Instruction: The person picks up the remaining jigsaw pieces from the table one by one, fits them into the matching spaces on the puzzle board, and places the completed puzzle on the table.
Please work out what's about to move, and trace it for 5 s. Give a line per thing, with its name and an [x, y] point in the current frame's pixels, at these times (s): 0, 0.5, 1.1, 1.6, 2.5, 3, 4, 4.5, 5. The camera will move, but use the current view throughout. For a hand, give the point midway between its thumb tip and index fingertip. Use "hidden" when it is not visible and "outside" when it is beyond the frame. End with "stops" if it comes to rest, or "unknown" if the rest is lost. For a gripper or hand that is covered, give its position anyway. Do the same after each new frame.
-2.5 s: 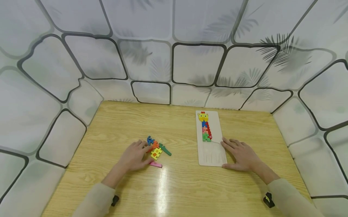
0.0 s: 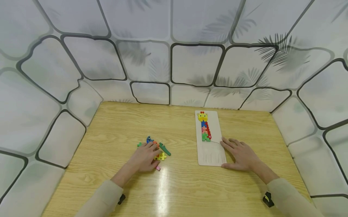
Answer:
yellow spotted jigsaw piece: [160, 156] [161, 156] [162, 156] [168, 156] [184, 153] [189, 151] [198, 148] [201, 146] [204, 145]
left hand: [161, 157] [161, 156] [162, 156] [167, 156] [183, 152] [189, 150] [198, 147] [200, 147] [203, 146]

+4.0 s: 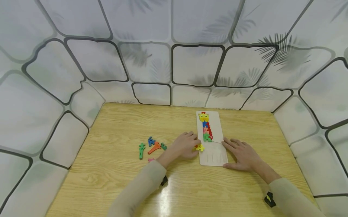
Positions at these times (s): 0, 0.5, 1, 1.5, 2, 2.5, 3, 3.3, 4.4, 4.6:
yellow spotted jigsaw piece: [200, 148] [202, 147] [205, 145] [207, 145] [209, 145] stops
left hand: [199, 148] [201, 147] [205, 146] [207, 146] [209, 145] stops

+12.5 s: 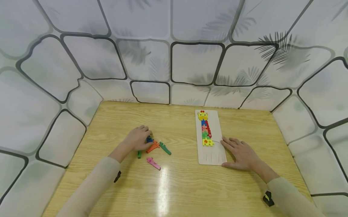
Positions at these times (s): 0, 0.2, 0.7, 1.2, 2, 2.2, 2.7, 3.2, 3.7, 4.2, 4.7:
left hand: [153, 140] [151, 141] [150, 141] [150, 139] [151, 137] [151, 137] [151, 135] [149, 136] [149, 137] [147, 137] [145, 137]

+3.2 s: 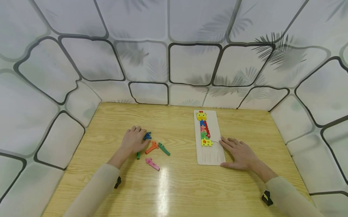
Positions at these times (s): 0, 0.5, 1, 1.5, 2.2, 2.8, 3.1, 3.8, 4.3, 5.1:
small blue jigsaw piece: [147, 136] [147, 136] [147, 136] [146, 135] [147, 135] [155, 134] [161, 134] [175, 134] [186, 136] [196, 140]
left hand: [148, 137] [148, 138] [146, 138] [144, 137] [145, 136] [153, 135] [158, 135] [172, 135] [183, 136] [193, 140]

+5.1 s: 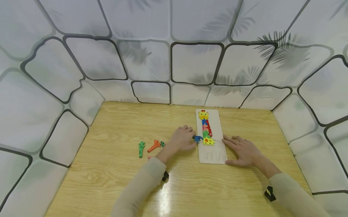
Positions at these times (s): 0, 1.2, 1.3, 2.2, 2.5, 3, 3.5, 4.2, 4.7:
small blue jigsaw piece: [198, 139] [208, 141] [208, 141] [212, 142] [213, 143] [215, 143] stops
left hand: [195, 139] [204, 141] [205, 141] [210, 141] [210, 141] [212, 142] [213, 141] stops

